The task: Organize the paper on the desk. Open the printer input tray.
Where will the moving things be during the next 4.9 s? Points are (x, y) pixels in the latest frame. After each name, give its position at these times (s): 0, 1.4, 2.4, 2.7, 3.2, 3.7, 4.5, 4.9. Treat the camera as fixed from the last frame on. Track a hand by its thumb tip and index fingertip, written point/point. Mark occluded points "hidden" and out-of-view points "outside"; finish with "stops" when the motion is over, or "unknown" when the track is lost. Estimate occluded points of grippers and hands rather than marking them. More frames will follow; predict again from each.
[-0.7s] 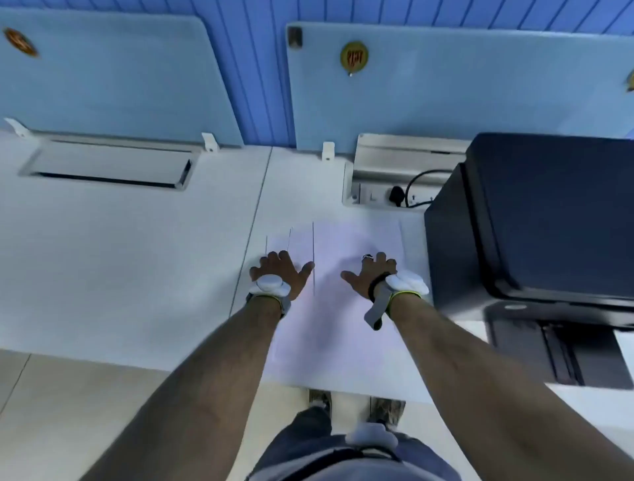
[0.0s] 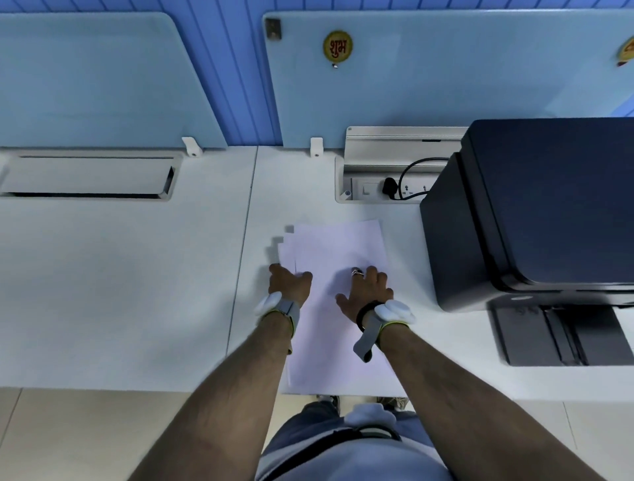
stack of white paper sheets: (335, 303) (317, 220) (319, 259) (321, 285) (331, 291) stops
black printer input tray extender: (563, 335) (563, 335) (563, 335) (563, 335) (563, 335) (551, 333) (572, 370) (579, 378)
left hand: (304, 275)/(284, 273) (271, 219)/(270, 196) (282, 266)/(277, 254) (292, 285)/(275, 281) (459, 354)/(453, 331) (550, 369)/(538, 315) (552, 365)/(537, 315) (453, 350)/(437, 322)
right hand: (338, 295)/(356, 270) (365, 209)/(366, 199) (364, 259)/(365, 251) (349, 286)/(370, 267) (464, 329)/(469, 330) (559, 328)/(553, 311) (586, 404)/(600, 406) (474, 351)/(481, 351)

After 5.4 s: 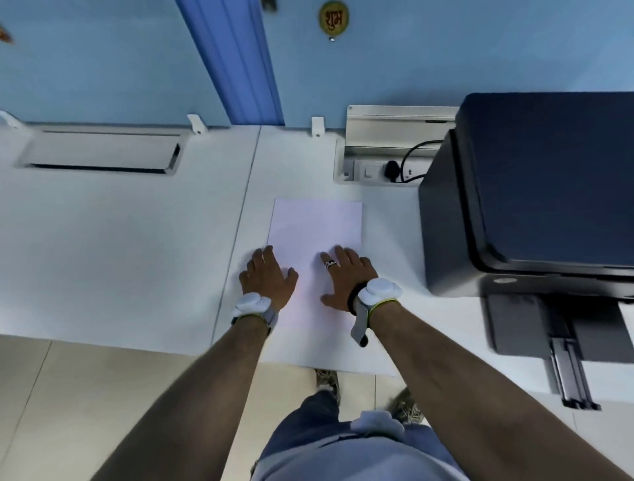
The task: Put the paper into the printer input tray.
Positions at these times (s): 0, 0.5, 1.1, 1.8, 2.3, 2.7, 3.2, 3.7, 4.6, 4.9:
stack of white paper sheets: (314, 260) (311, 258) (298, 169) (302, 194) (322, 227) (411, 343) (558, 413) (572, 374) (583, 357) (577, 339)
left hand: (291, 270)/(267, 249) (281, 240)/(275, 240) (251, 187)/(254, 182) (267, 212)/(266, 200) (283, 246)/(283, 233) (370, 352)/(363, 336) (517, 406)/(497, 384) (540, 371)/(511, 346) (567, 430)/(578, 352) (558, 399)/(564, 319)
right hand: (323, 297)/(326, 252) (324, 298)/(327, 251) (349, 175)/(353, 166) (349, 205)/(351, 199) (373, 239)/(375, 231) (469, 345)/(466, 333) outside/(630, 403) outside (603, 432)/(615, 354) (589, 421)/(608, 340)

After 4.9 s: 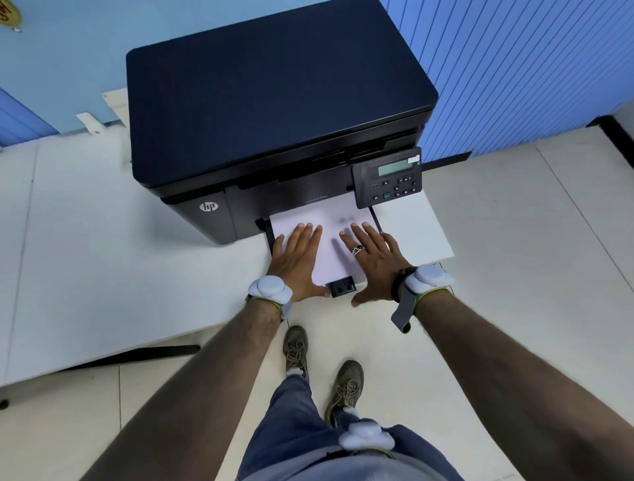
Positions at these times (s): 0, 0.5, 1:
black printer input tray extender: (342, 287) (342, 287) (331, 258)
left hand: (331, 293)/(316, 226) (321, 271)/(302, 210) (316, 270)/(293, 210)
right hand: (352, 301)/(346, 230) (342, 290)/(349, 225) (332, 264)/(348, 211)

